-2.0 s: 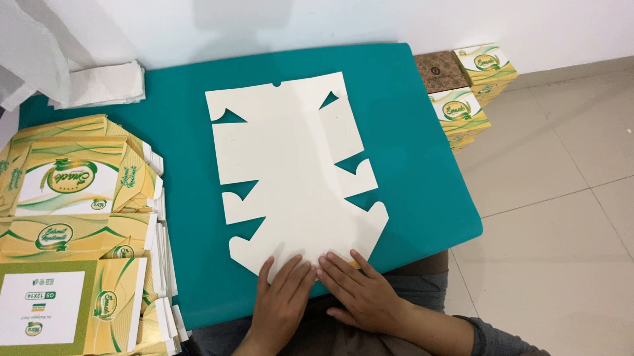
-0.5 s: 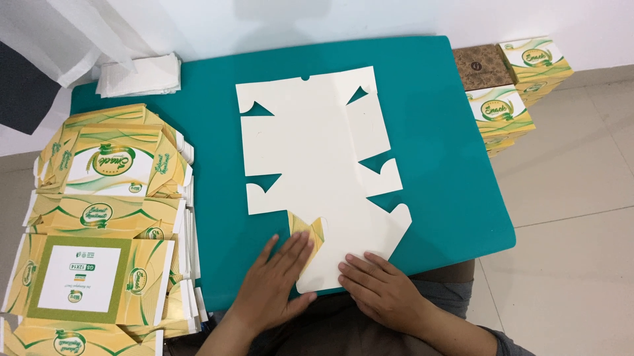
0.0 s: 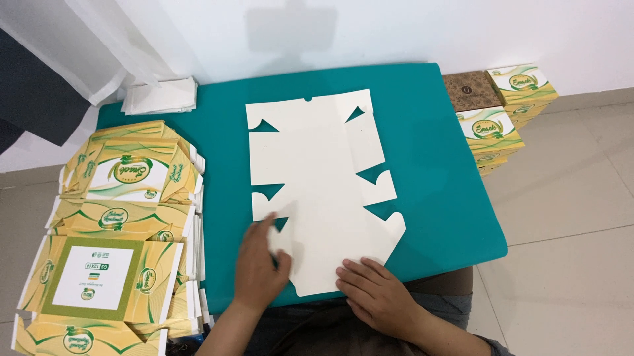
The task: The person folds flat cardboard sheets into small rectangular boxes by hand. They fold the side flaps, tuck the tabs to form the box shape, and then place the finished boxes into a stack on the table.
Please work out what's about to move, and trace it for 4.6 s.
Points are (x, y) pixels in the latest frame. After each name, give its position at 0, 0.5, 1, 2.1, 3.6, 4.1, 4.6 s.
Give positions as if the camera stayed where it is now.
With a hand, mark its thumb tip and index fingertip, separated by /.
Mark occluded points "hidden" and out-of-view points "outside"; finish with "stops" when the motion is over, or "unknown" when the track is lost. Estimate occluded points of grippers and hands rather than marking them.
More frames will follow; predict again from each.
yellow and white cardboard snack box: (320, 193) (325, 190) (326, 188) (334, 200) (314, 209) (337, 190) (302, 210)
left hand: (281, 249)/(273, 216) (274, 232)/(283, 204) (316, 225)/(306, 185) (388, 269)/(384, 249) (315, 247)/(306, 212) (309, 257)/(296, 222) (290, 254)/(261, 223)
right hand: (346, 299)/(336, 284) (347, 299)/(337, 285) (348, 295)/(339, 283) (439, 180)/(442, 142) (341, 242)/(353, 198) (422, 206)/(429, 225) (334, 284)/(324, 234)

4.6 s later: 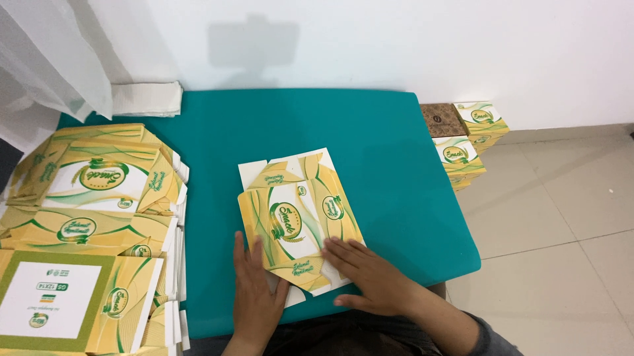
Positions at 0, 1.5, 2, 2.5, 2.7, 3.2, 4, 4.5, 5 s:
yellow and white cardboard snack box: (300, 225) (331, 195) (339, 206) (331, 206) (334, 204) (323, 223) (325, 210) (328, 212) (328, 206)
left hand: (286, 271)/(258, 238) (269, 247)/(239, 211) (286, 244)/(277, 210) (325, 258)/(321, 226) (324, 251)/(315, 213) (262, 260)/(262, 234) (330, 268)/(336, 247) (340, 269)/(342, 258) (345, 268)/(346, 251)
right hand: (334, 302)/(322, 250) (391, 154)/(392, 134) (387, 242)/(401, 205) (340, 269)/(341, 231) (356, 248)/(361, 209) (370, 332)/(367, 281) (363, 293)/(355, 280) (359, 285)/(354, 277) (360, 259)/(351, 250)

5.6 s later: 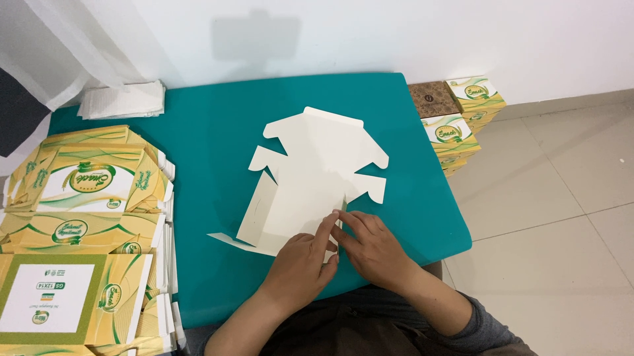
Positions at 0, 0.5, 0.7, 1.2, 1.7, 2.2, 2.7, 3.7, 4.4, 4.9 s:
yellow and white cardboard snack box: (308, 190) (310, 189) (310, 188) (319, 187) (318, 179) (306, 191) (303, 194) (315, 175) (316, 176) (320, 178)
left hand: (339, 255)/(338, 213) (341, 262)/(339, 221) (338, 260)/(341, 223) (268, 233)/(271, 203) (318, 228)/(320, 188) (331, 233)/(335, 198) (334, 236)/(341, 205) (256, 207)/(261, 187) (291, 235)/(292, 238) (293, 237)/(293, 239)
right hand: (341, 244)/(329, 225) (343, 262)/(331, 238) (357, 246)/(343, 227) (348, 263)/(344, 259) (350, 290)/(345, 259) (362, 248)/(364, 244) (356, 247)/(348, 230) (335, 278)/(320, 260) (331, 217)/(337, 211) (315, 231)/(296, 219)

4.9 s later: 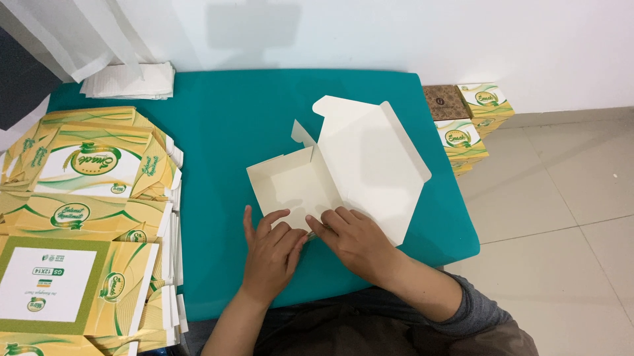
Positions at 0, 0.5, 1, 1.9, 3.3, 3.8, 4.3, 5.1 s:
yellow and white cardboard snack box: (335, 178) (323, 174) (315, 180) (310, 179) (296, 199) (303, 195) (318, 187) (326, 190)
left hand: (305, 237)/(305, 240) (279, 244)/(281, 226) (250, 241)/(277, 222) (302, 234)/(298, 226) (344, 255)/(338, 226) (315, 246)/(328, 217) (311, 245)/(326, 225) (335, 230)/(353, 230)
right hand: (326, 232)/(308, 218) (344, 227)/(339, 217) (328, 279)/(328, 247) (335, 259)/(324, 247) (358, 219)/(345, 208) (341, 237)/(336, 209) (339, 218)/(338, 237) (345, 231)/(341, 254)

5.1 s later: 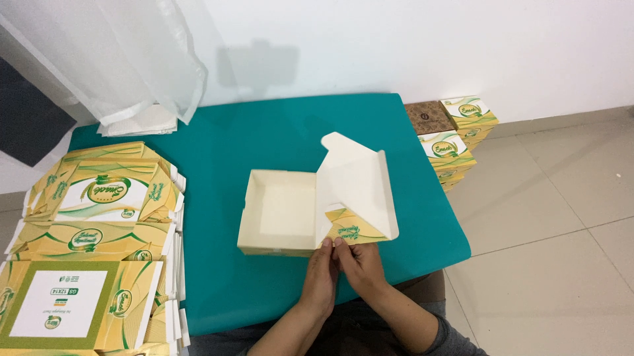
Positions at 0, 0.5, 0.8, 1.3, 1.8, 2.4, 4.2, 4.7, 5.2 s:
yellow and white cardboard snack box: (317, 203) (303, 202) (301, 204) (297, 214) (319, 197) (322, 214) (305, 193) hidden hidden
white paper liner sheet: hidden hidden hidden hidden hidden hidden (140, 115) (146, 110) (152, 97)
left hand: (327, 240)/(345, 239) (341, 235)/(346, 244) (325, 248)/(332, 235) (328, 273)/(329, 282) (288, 247)/(302, 256) (305, 257)/(302, 273) (217, 138)/(221, 142) (165, 126)/(164, 120) (150, 107)/(151, 106)
right hand: (337, 240)/(335, 262) (347, 248)/(343, 267) (340, 269)/(336, 280) (344, 246)/(351, 274) (325, 256)/(329, 277) (329, 274)/(326, 286) (355, 263)/(351, 238) unknown

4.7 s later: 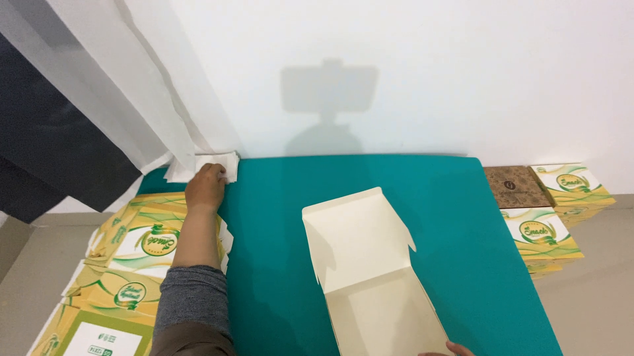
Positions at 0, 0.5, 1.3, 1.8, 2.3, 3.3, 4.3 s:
yellow and white cardboard snack box: hidden hidden (375, 313) (366, 301) (366, 301) (379, 341) outside
white paper liner sheet: (206, 166) (212, 159) outside outside outside outside outside
left hand: (222, 179)/(222, 172) (210, 165)/(211, 164) outside outside (345, 348)/(345, 348) outside/(327, 343) outside/(326, 334)

